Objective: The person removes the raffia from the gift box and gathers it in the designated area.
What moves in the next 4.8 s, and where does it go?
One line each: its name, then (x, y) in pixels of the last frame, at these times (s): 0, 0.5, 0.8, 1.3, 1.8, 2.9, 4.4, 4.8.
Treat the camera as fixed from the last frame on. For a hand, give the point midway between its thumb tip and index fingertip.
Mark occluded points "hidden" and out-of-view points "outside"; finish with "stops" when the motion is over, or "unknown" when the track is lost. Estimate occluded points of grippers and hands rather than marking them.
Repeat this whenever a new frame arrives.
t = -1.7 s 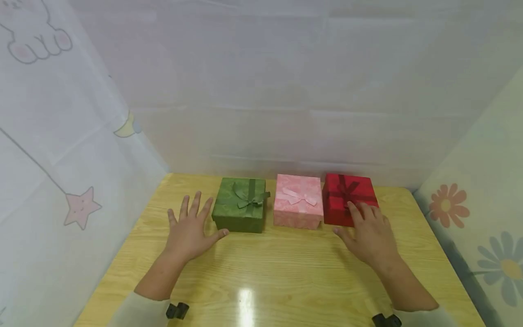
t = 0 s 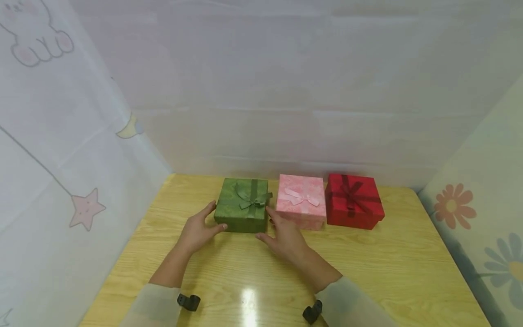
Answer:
left hand: (214, 212) (214, 211) (214, 210) (214, 210) (212, 206) (208, 203) (207, 204) (205, 207)
right hand: (255, 220) (253, 216) (254, 215) (255, 214) (255, 209) (260, 203) stops

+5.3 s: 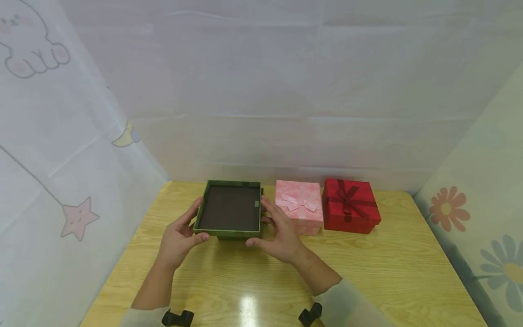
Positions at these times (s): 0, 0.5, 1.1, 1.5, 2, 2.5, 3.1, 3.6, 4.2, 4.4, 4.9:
green gift box lid: (230, 209) (223, 210) (214, 214) (205, 218) (194, 221) (184, 224) (181, 230) (185, 237) (186, 238) (187, 236) (190, 230)
left hand: (198, 219) (192, 220) (183, 226) (173, 231) (162, 235) (152, 239) (149, 243) (155, 244) (157, 246) (158, 246) (160, 240)
right hand: (248, 220) (241, 223) (231, 227) (222, 231) (211, 232) (202, 235) (198, 242) (200, 248) stops

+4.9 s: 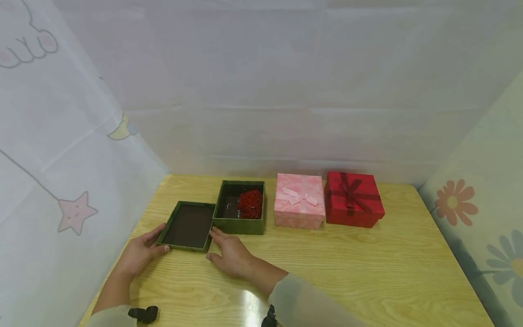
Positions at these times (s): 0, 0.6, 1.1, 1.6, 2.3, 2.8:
left hand: (160, 235) (160, 229) (172, 223) (189, 216) (208, 210) (216, 207)
right hand: (202, 242) (206, 236) (213, 227) (221, 218) (230, 204) (231, 202)

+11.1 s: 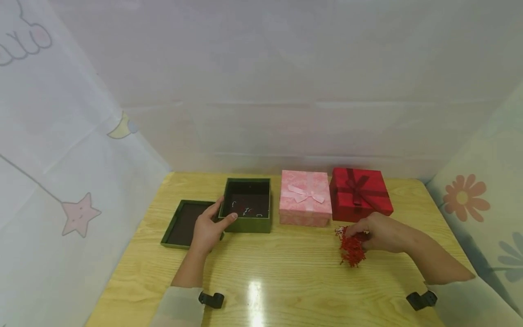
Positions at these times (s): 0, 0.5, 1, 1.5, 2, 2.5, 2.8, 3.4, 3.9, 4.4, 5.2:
bunch of red raffia: (352, 247) (372, 249) (393, 248) (402, 245) (401, 246) (395, 246) (408, 247) stops
right hand: (348, 243) (367, 244) (387, 243) (396, 242) (393, 243) (388, 240) (381, 229) (356, 216) (333, 211) (322, 211) (316, 209)

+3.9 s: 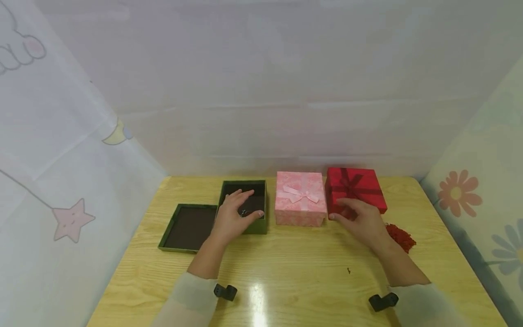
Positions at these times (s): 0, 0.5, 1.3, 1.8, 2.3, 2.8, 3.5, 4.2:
pink gift box lid: (301, 193) (301, 193) (300, 193) (299, 193) (300, 189) (300, 186) (295, 181) (291, 182)
left hand: (252, 202) (265, 202) (275, 204) (275, 203) (275, 198) (272, 194) (262, 188) (258, 193)
right hand: (328, 211) (317, 210) (311, 209) (314, 207) (314, 204) (314, 200) (314, 199) (311, 196)

